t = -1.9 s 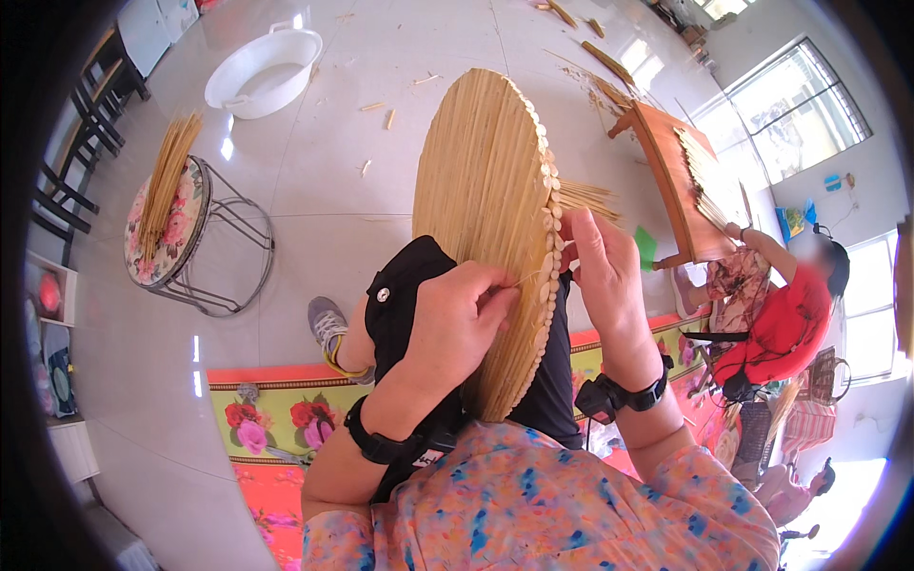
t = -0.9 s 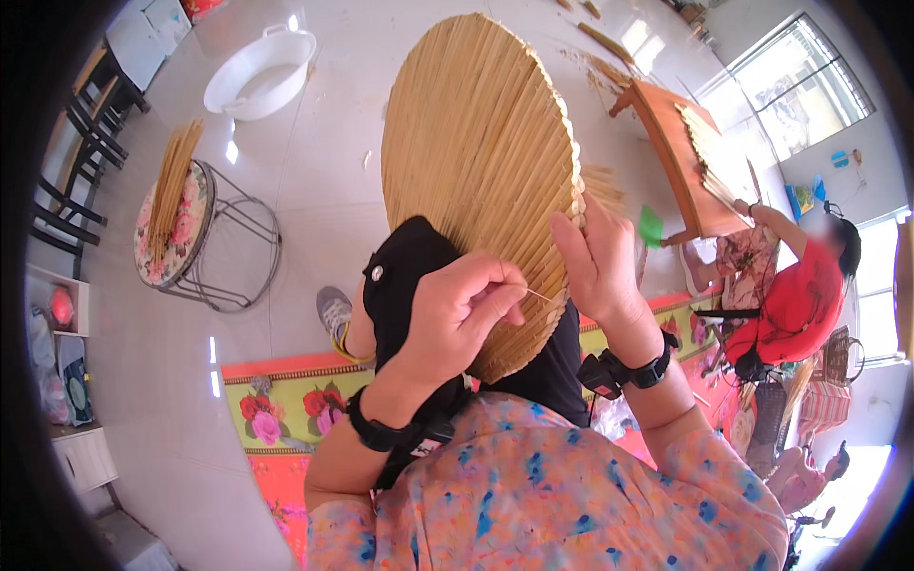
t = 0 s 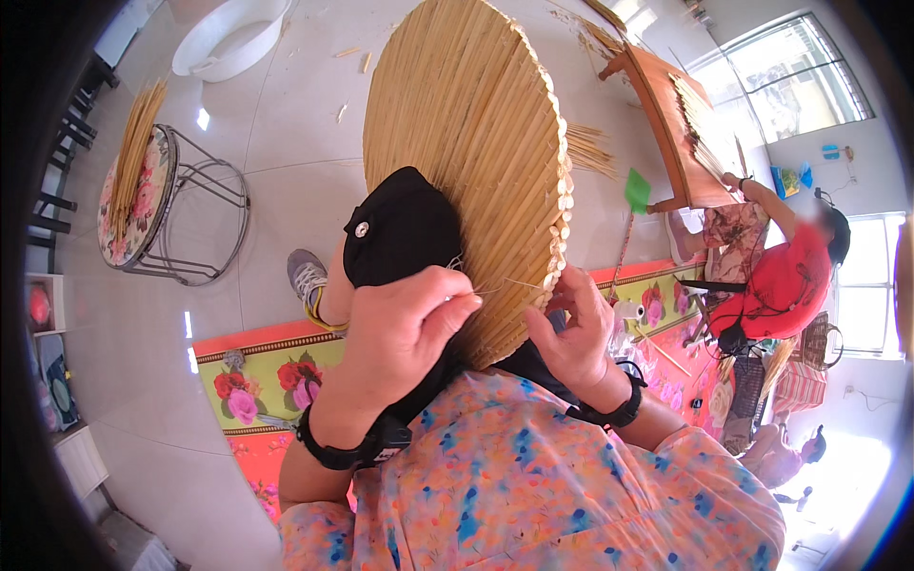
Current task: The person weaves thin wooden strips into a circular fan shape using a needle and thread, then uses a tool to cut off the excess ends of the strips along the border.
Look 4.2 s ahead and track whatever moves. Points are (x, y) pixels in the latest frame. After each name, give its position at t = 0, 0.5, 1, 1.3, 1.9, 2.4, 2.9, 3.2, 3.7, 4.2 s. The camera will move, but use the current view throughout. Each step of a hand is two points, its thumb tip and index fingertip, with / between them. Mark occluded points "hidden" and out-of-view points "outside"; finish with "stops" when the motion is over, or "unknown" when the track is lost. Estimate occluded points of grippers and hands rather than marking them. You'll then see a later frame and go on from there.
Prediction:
round woven straw disc: (471, 171) (473, 170) (473, 171) (471, 170) (472, 169) (475, 171) (477, 155) (489, 141) stops
sewing needle with thread: (486, 291) (508, 287) (508, 290) (506, 290) (505, 290) (497, 285) (446, 285) (425, 281) (427, 284) (419, 287)
left hand: (462, 297)/(457, 294) (484, 307)/(491, 288) (476, 318)/(493, 293) (475, 318)/(491, 293) (473, 321)/(489, 293) (470, 304)/(488, 284) (425, 297)/(444, 278) (410, 292)/(421, 273) stops
right hand: (522, 311)/(552, 264) (519, 316)/(546, 263) (519, 318)/(545, 266) (518, 318)/(542, 266) (518, 316)/(541, 266) (505, 320)/(533, 262) (483, 322)/(502, 256) (475, 320)/(501, 246) unknown

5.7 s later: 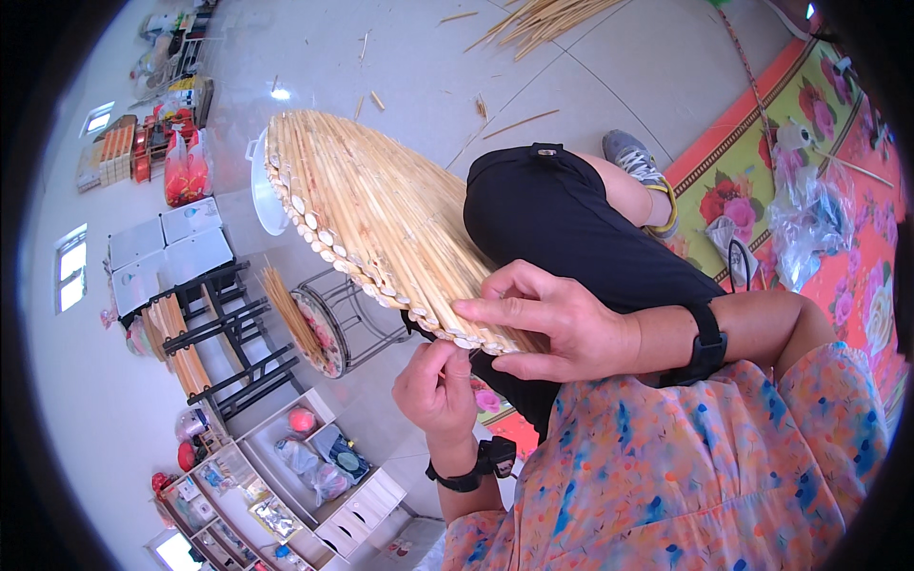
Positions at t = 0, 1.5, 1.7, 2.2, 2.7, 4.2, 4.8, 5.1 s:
round woven straw disc: (386, 226) (416, 224) (417, 225) (424, 222) (417, 230) (420, 221) (432, 214) (431, 211)
sewing needle with thread: hidden (537, 288) (537, 288) (539, 293) (542, 298) (521, 297) stops
dark-handled pliers: hidden hidden hidden hidden hidden (485, 349) (457, 340) (465, 336)
left hand: (462, 345)/(454, 341) (500, 323)/(490, 325) (502, 328)/(490, 330) (503, 320)/(480, 322) (497, 345)/(475, 352) (484, 350)/(491, 345) (459, 377)/(446, 372) (465, 372)/(455, 367)
right hand: (507, 361)/(457, 311) (506, 291)/(471, 245) (507, 290)/(476, 242) (515, 280)/(495, 246) (509, 296)/(481, 265) (552, 270)/(531, 243) (535, 318)/(542, 287) (530, 314)/(531, 286)

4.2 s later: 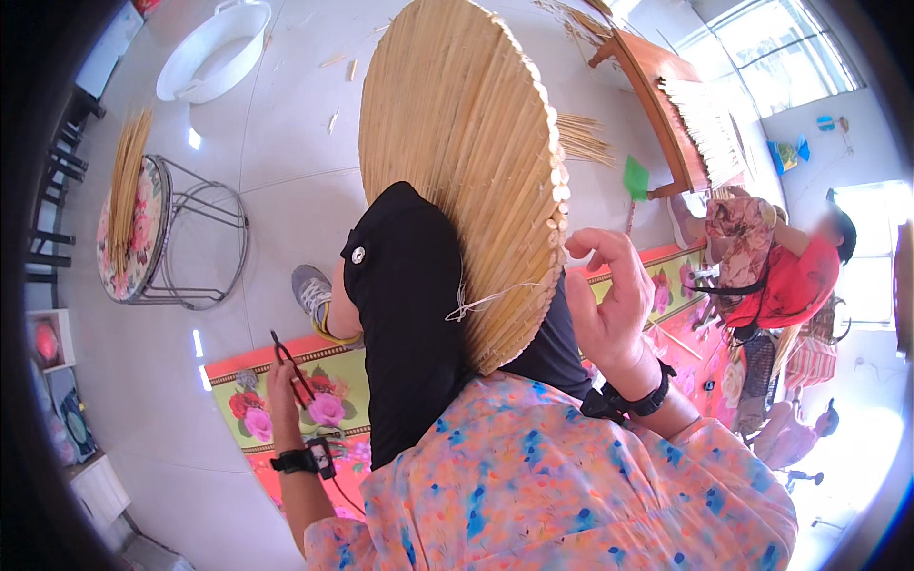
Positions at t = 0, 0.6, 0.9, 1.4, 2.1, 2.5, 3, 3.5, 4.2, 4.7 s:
sewing needle with thread: (478, 303) (478, 303) (478, 303) (482, 293) (398, 308) (499, 349) (508, 382) (509, 371) (492, 272) (497, 283)
dark-handled pliers: (290, 365) (429, 303) (443, 301) (442, 307) (345, 347) (441, 372) (305, 374) hidden hidden hidden
left hand: (289, 366)/(296, 365) (408, 349)/(396, 337) (423, 343)/(415, 333) (419, 346)/(405, 341) (324, 383)/(311, 376) (419, 408)/(409, 397) (318, 378)/(312, 385) (440, 368)/(440, 329) (475, 301)/(481, 285) (469, 304)/(488, 280)
right hand: (567, 273)/(577, 244) (508, 313)/(535, 286) (505, 308)/(527, 282) (497, 299)/(519, 274) (548, 287)/(568, 255) (526, 346)/(528, 340) (546, 394)/(542, 384) (537, 385)/(535, 374) (530, 296)/(538, 249) (525, 305)/(537, 251)

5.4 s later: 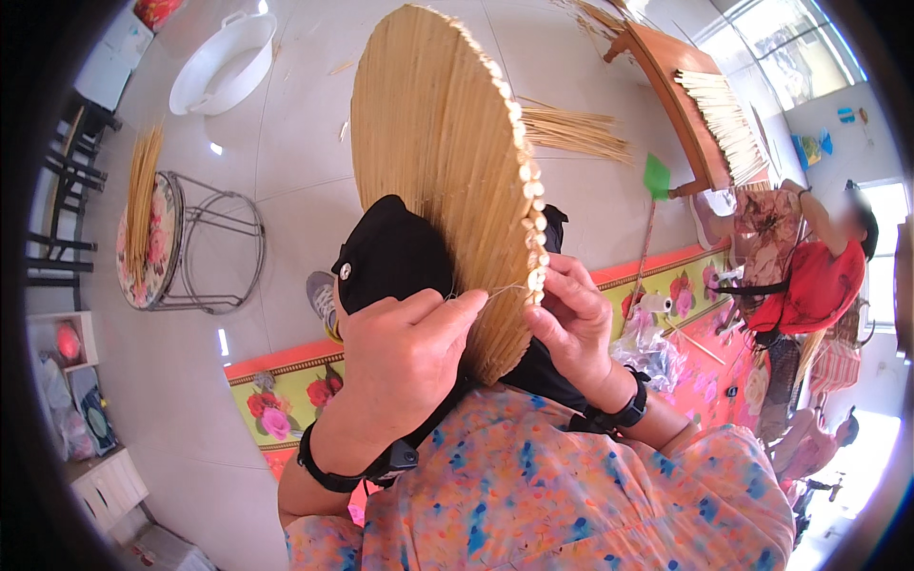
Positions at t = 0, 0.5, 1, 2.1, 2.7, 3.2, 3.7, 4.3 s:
round woven straw disc: (454, 183) (437, 187) (416, 153) stops
sewing needle with thread: (496, 293) (463, 292) (421, 295) (420, 298) (420, 304) (436, 299) stops
left hand: (458, 315)/(478, 293) (430, 313)/(453, 293) (401, 319)/(411, 295) (408, 310)/(416, 288) (413, 318)/(420, 290) (425, 316)/(436, 285) (435, 303)/(444, 288) (431, 309)/(442, 283)
right hand: (521, 314)/(535, 267) (493, 310)/(506, 252) (475, 318)/(488, 254) (482, 319)/(491, 255) stops

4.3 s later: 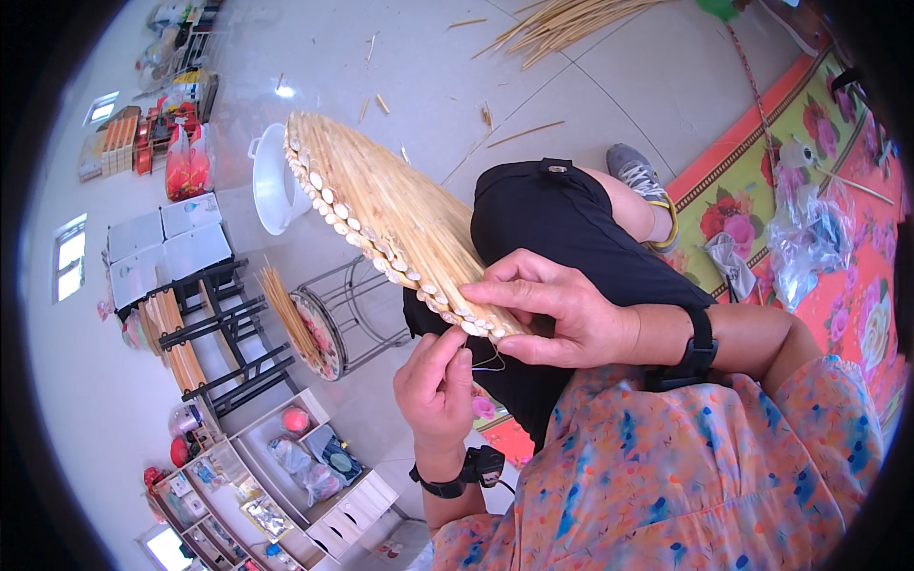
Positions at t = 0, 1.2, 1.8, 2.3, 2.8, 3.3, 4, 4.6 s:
sewing needle with thread: (467, 335) (471, 340) (465, 336) (464, 336) (464, 336) hidden hidden (477, 320)
left hand: (466, 347)/(461, 326) (464, 350)/(460, 338) (458, 341)/(455, 331) (459, 340)/(453, 329) (459, 338)/(453, 329) (451, 353)/(447, 348) (449, 354)/(444, 346) (468, 324)/(464, 320)
right hand: (505, 348)/(467, 295) (505, 345)/(467, 293) (502, 345)/(465, 292) (502, 344)/(465, 292) (500, 346)/(463, 293) (491, 363)/(450, 315) (489, 358)/(451, 308) (506, 331)/(469, 278)

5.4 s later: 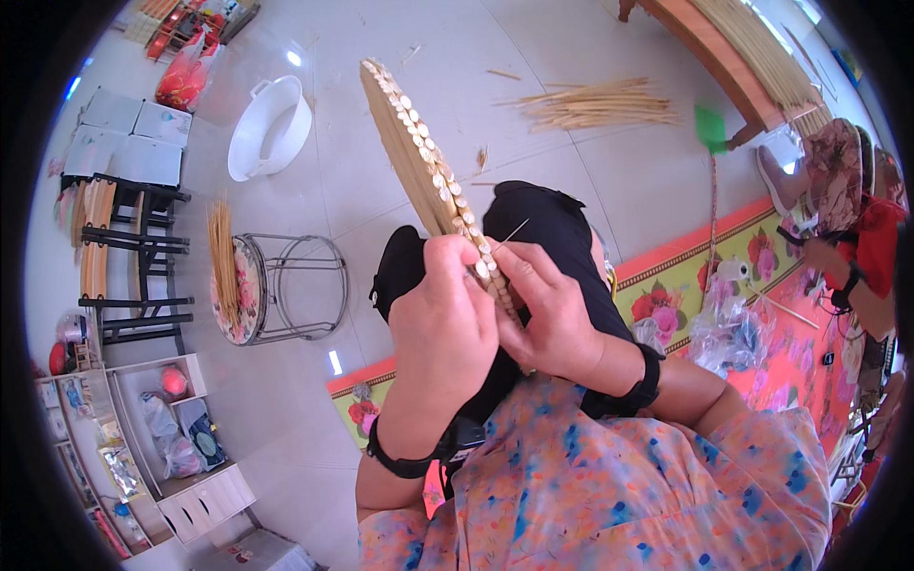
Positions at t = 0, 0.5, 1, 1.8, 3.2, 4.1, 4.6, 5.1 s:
round woven straw disc: (433, 193) (399, 247) (392, 213) (431, 163) (452, 224) stops
sewing needle with thread: (513, 233) hidden hidden (434, 217) (480, 305) (459, 316) (441, 327) (455, 317)
left hand: (472, 276)/(462, 251) (365, 239)/(383, 172) (342, 233)/(307, 227) (499, 277)/(448, 233) (454, 302)/(472, 311) (457, 333)/(427, 352) (420, 311)/(416, 337) (454, 336)/(436, 341)
right hand: (492, 306)/(489, 241) (484, 318)/(454, 267) (510, 217)/(497, 156) (481, 212)/(474, 181) (505, 290)/(517, 263) (468, 290)/(498, 286) stops

